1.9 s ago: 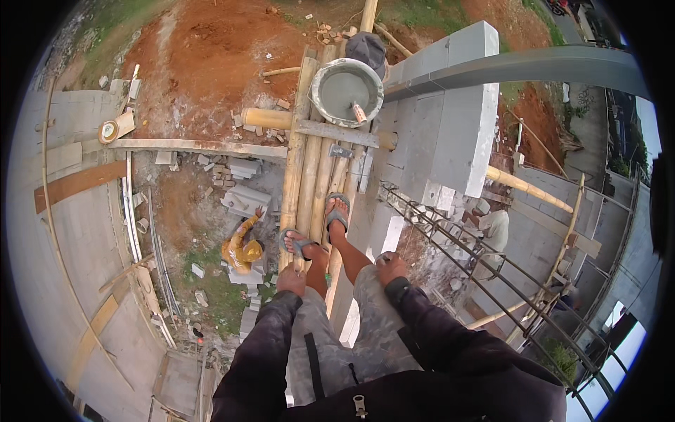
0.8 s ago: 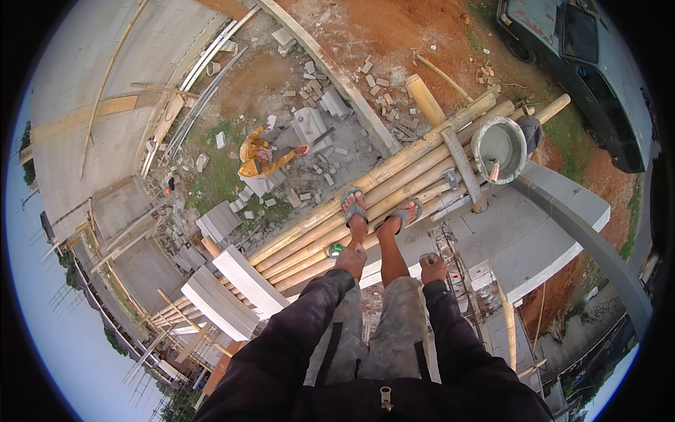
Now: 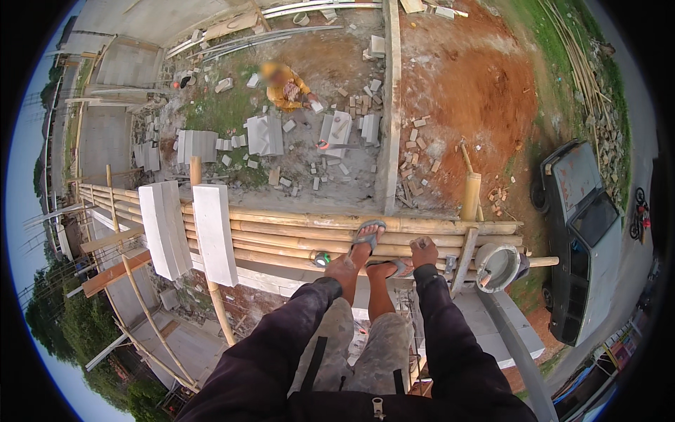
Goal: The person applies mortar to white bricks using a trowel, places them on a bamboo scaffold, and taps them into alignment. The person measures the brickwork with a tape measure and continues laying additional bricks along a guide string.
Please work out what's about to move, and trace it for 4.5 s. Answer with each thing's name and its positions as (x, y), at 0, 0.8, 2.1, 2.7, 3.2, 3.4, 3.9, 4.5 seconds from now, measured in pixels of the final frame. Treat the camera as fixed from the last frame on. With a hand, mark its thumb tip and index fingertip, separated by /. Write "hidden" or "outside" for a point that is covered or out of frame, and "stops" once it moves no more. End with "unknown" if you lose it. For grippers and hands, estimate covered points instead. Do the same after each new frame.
small white brick: (315, 104) (315, 104) (455, 275) (472, 261) (491, 274) (494, 276) (495, 273) (488, 260)
trowel with orange handle: (485, 280) (485, 280) (485, 280) (491, 267) (492, 287) (494, 294) (496, 312) (492, 283)
left hand: (354, 264)/(347, 264) (336, 265)/(333, 263) (434, 264)/(424, 245) (461, 243)/(457, 249) (487, 262)/(481, 261) (496, 264)/(489, 264) (503, 261)/(496, 264) (495, 256)/(489, 249)
right hand: (411, 243)/(415, 245) (390, 228)/(395, 228) (446, 268)/(445, 266) (485, 272)/(484, 273) (478, 296)/(480, 298) (476, 304)/(482, 304) (480, 318)/(484, 319) (479, 293)/(480, 292)

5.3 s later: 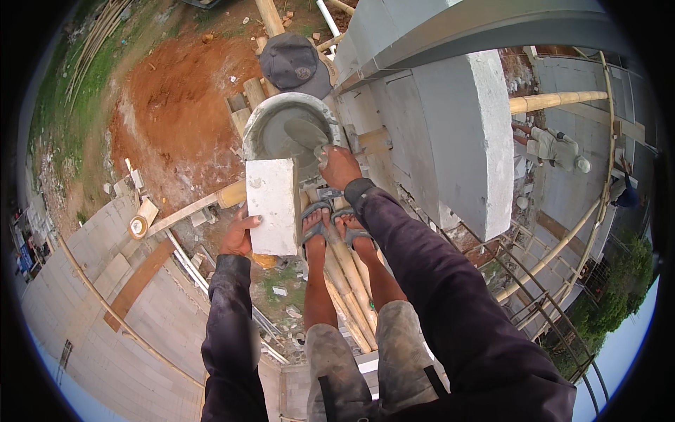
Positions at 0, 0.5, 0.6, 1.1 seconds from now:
small white brick: (272, 206) (266, 183) (266, 179) (292, 214)
trowel with orange handle: (312, 141) (305, 165) stops
left hand: (258, 219)/(263, 194) (246, 181)/(268, 177) (245, 180)/(268, 174) (263, 226)/(281, 215)
right hand: (323, 167)/(324, 154) (326, 213)/(330, 187) (326, 216)/(327, 195) (323, 242)/(341, 217)

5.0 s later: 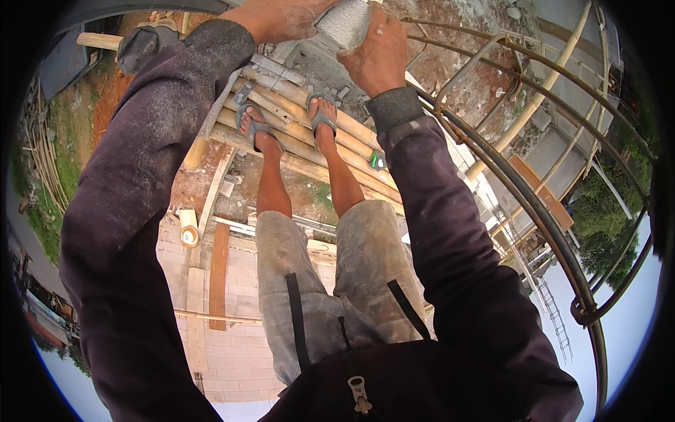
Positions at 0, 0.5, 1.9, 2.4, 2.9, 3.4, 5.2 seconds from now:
small white brick: (344, 23) (334, 21) (351, 41) (357, 53) (334, 36) (345, 39) (341, 22)
left hand: (323, 14)/outside (305, 29)/outside (320, 26)/outside (348, 51)/(385, 19) (363, 63)/(380, 28) (352, 52)/(376, 27) (336, 16)/(343, 2)
right hand: (348, 50)/(373, 8) (339, 52)/(366, 5) (326, 57)/(335, 49) (329, 58)/(336, 52) (333, 71)/(338, 69) (332, 105)/(338, 104) (317, 81)/(316, 82)

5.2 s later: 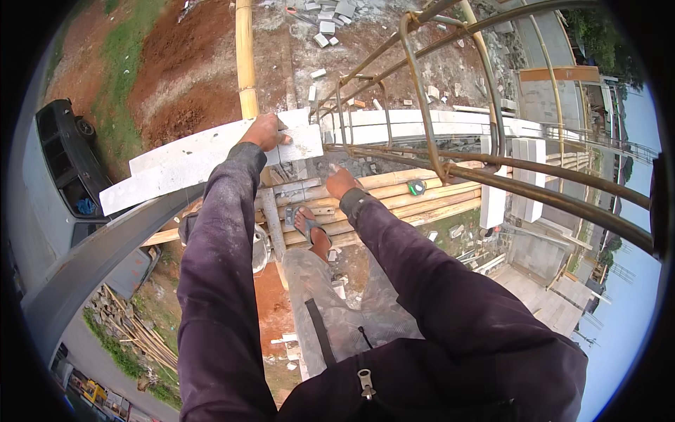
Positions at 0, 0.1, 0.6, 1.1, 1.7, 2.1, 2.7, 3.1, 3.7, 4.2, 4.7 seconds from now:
mortar bucket: (259, 249) (259, 249) (264, 246) (269, 244) (233, 245) (217, 255) (227, 248) (242, 247) (340, 204) (376, 190) (387, 187)
left hand: (286, 139)/(283, 127) (287, 136)/(283, 122) (272, 177)/(266, 180) (302, 245)/(297, 247) (259, 272)/(256, 278) (219, 288)/(220, 290) (207, 271)/(211, 267) (210, 280)/(223, 282) (303, 228)/(316, 238) (341, 213)/(346, 218) (352, 217)/(361, 221)
right hand: (321, 173)/(322, 174) (334, 180)/(335, 178) (435, 169)/(441, 169) (466, 215)/(463, 214) (447, 231)/(447, 231) (433, 251)/(434, 253) (451, 244)/(453, 244) (449, 238)/(451, 238) (496, 226)/(498, 225) (488, 215)/(490, 211) (504, 172)/(505, 173)

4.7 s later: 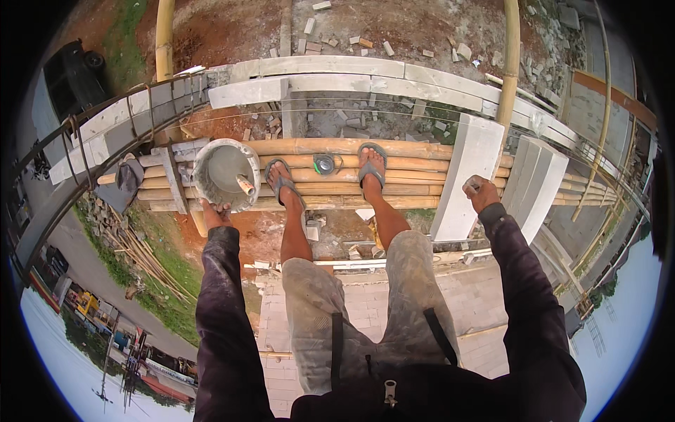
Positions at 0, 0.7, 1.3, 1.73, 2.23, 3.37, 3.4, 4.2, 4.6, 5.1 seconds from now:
trowel with orange handle: (244, 184) (244, 184) (186, 178) (145, 173) (147, 176) (92, 198) (87, 194) (77, 131) (95, 120) (79, 130)
mortar bucket: (227, 175) (230, 194) (160, 224) (134, 209) (142, 195) stops
left hand: (200, 199)/(211, 205) (219, 212)/(235, 207) (144, 235)/(157, 226) (119, 219)/(129, 208) (141, 215)/(145, 207) (169, 257)/(169, 255) (169, 260)/(169, 257) (192, 307)/(192, 305) (196, 306)/(197, 304) (201, 311)/(202, 307)
right hand: (464, 188)/(466, 188) (290, 166)/(296, 151) (181, 207)/(188, 196) (147, 187)/(145, 177) (147, 183)/(146, 176) (73, 221)/(83, 213) (68, 215)/(78, 206) (76, 141)/(80, 136) (89, 132)/(93, 123) (80, 139)/(84, 129)

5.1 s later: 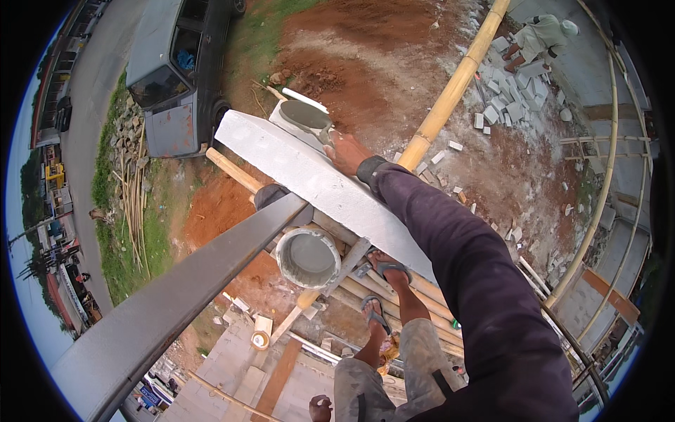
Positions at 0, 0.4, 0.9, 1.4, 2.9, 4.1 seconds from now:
trowel with orange handle: (309, 118) (332, 130) (379, 163) (415, 159) hidden (296, 398)
large white brick: (380, 328) (380, 328) (380, 328) (380, 328) (380, 328) (362, 409)
left hand: (327, 398)/(324, 394) (331, 401)/(328, 398) (335, 387)/(334, 385) (372, 379)/(372, 379) (442, 369)/(444, 368) (377, 418)/(373, 401)
right hand: (327, 149)/(334, 138) (355, 166)/(360, 154) (403, 196)/(409, 185) (411, 232)/(420, 222) (350, 355)/(345, 346) (327, 418)/(337, 401)

